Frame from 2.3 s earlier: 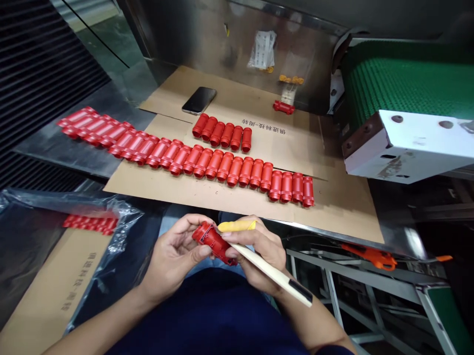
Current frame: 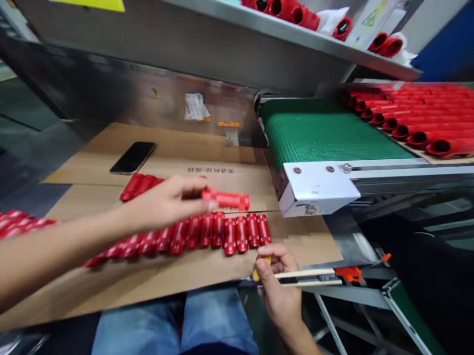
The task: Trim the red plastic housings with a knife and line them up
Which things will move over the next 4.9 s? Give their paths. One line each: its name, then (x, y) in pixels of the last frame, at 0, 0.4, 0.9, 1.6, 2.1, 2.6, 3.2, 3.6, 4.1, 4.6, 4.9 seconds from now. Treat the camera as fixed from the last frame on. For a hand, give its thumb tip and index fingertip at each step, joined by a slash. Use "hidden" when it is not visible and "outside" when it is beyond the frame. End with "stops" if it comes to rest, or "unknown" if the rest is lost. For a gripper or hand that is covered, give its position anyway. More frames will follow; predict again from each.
red plastic housing: (226, 201) (154, 327) outside outside outside outside outside outside outside outside outside
cream-handled utility knife: (296, 277) (220, 309) outside outside outside outside outside outside outside (193, 334) outside
left hand: (220, 203)/(219, 200) (139, 333)/(137, 334) outside/(117, 353) outside/(110, 333) outside/(112, 329) outside/(104, 334) outside outside outside outside/(136, 345) outside
right hand: (255, 261)/(254, 257) (165, 326)/(187, 317) outside outside outside outside outside outside outside outside outside

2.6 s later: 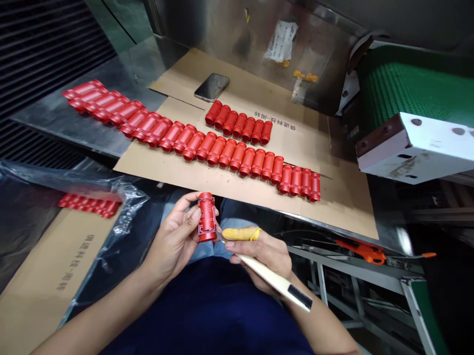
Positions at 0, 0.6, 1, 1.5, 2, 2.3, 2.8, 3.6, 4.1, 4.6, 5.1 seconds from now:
red plastic housing: (207, 217) (215, 221) (216, 223) (217, 223) (214, 244) (207, 224) (201, 219) (199, 221) (201, 220) (209, 221) (205, 219)
cream-handled utility knife: (268, 277) (266, 266) (263, 269) (264, 276) (271, 217) (273, 235) (271, 269) (267, 266) (269, 277) (264, 281) (269, 244)
left hand: (206, 207)/(206, 197) (214, 222)/(204, 212) (220, 229)/(211, 219) (219, 228)/(210, 219) (214, 224)/(226, 211) (208, 228)/(210, 209) (209, 221)/(204, 210) (208, 225)/(202, 213) (208, 223)/(199, 208) (213, 212)/(206, 224) (209, 223)/(204, 210)
right hand: (230, 259)/(225, 247) (236, 241)/(230, 230) (232, 241)/(226, 231) (234, 244)/(228, 231) (234, 221)/(234, 225) (231, 227)/(234, 231) (235, 249)/(230, 237) (232, 245)/(227, 234) (234, 245)/(228, 238) (232, 246)/(225, 241) (237, 228)/(235, 220)

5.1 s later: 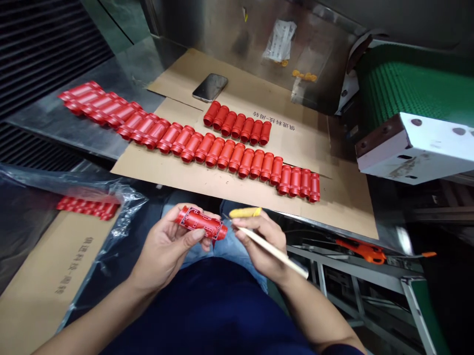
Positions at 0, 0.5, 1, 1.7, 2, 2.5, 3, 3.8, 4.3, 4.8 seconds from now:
red plastic housing: (202, 223) (200, 224) (198, 225) (198, 225) (199, 225) (204, 227) (197, 230) (195, 233) (199, 232) (199, 235)
cream-handled utility knife: (268, 248) (265, 271) (270, 273) (273, 269) (274, 259) (271, 248) (268, 262) (261, 281) (280, 266) (274, 271)
left hand: (207, 227)/(201, 213) (208, 230)/(201, 216) (202, 230)/(199, 213) (205, 231)/(198, 214) (203, 231)/(198, 213) (208, 232)/(204, 218) (209, 236)/(193, 220) (210, 237)/(193, 222) (209, 239)/(198, 222) (211, 243)/(200, 226)
right hand: (236, 231)/(233, 223) (232, 248)/(225, 237) (237, 249)/(230, 240) (236, 250)/(231, 240) (234, 249)/(231, 239) (232, 242)/(231, 234) (236, 238)/(232, 226) (230, 246)/(224, 234) (242, 246)/(239, 235) (234, 254)/(228, 241)

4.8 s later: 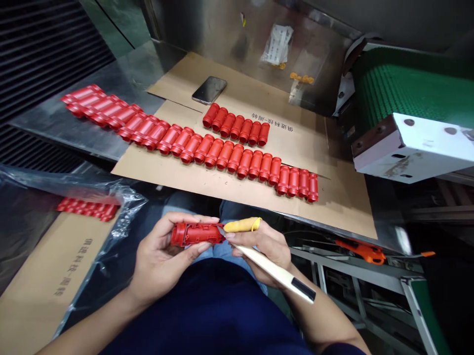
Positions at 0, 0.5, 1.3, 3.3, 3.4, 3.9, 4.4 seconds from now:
red plastic housing: (198, 234) (198, 230) (203, 222) (206, 236) (205, 235) (213, 234) (216, 234)
cream-handled utility knife: (271, 268) (266, 286) (280, 277) (263, 303) (269, 282) (279, 260) (263, 264)
left hand: (210, 241)/(199, 225) (208, 239)/(200, 220) (204, 224)/(202, 205) (213, 220)/(228, 217) (212, 217)/(227, 215) (210, 223)/(218, 203) (218, 234)/(213, 213)
right hand: (232, 252)/(226, 239) (231, 252)/(219, 246) (240, 256)/(234, 245) (206, 323)/(202, 313) (238, 320)/(222, 307) (243, 236)/(237, 228) (232, 238)/(225, 229)

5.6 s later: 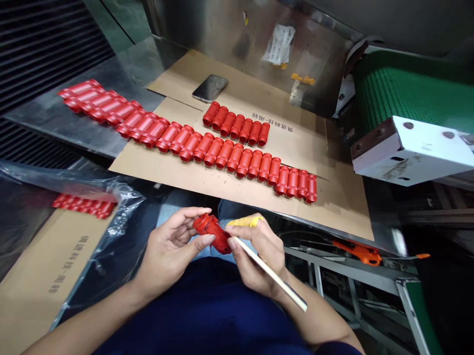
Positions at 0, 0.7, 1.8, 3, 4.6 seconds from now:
red plastic housing: (213, 233) (217, 242) (211, 237) (212, 237) (210, 114)
cream-handled utility knife: (267, 269) (276, 248) (274, 262) (271, 228) (337, 192)
bunch of red plastic housings: (220, 118) (220, 118) (220, 118) (220, 118) (210, 118)
left hand: (217, 235)/(209, 212) (217, 240)/(217, 216) (212, 238)/(209, 211) (206, 233)/(207, 207) (230, 120)/(225, 111)
right hand: (234, 241)/(225, 232) (237, 233)/(231, 228) (235, 244)/(229, 234) (261, 230)/(245, 232) (355, 227)/(356, 219)

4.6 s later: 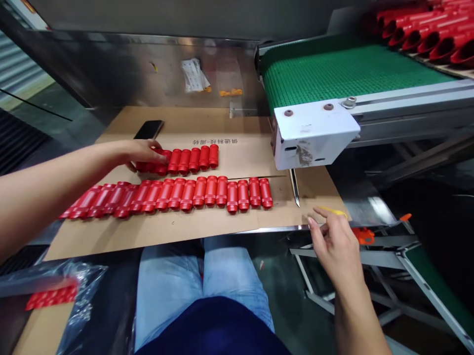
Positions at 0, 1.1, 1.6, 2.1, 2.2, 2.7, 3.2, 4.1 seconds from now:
orange air blow gun: (363, 236) (366, 242) (304, 267) (196, 310) (183, 314) outside outside outside
bunch of red plastic housings: (157, 162) hidden (78, 225) outside outside outside outside outside
right hand: (310, 220)/(313, 210) (358, 233)/(365, 235) unknown

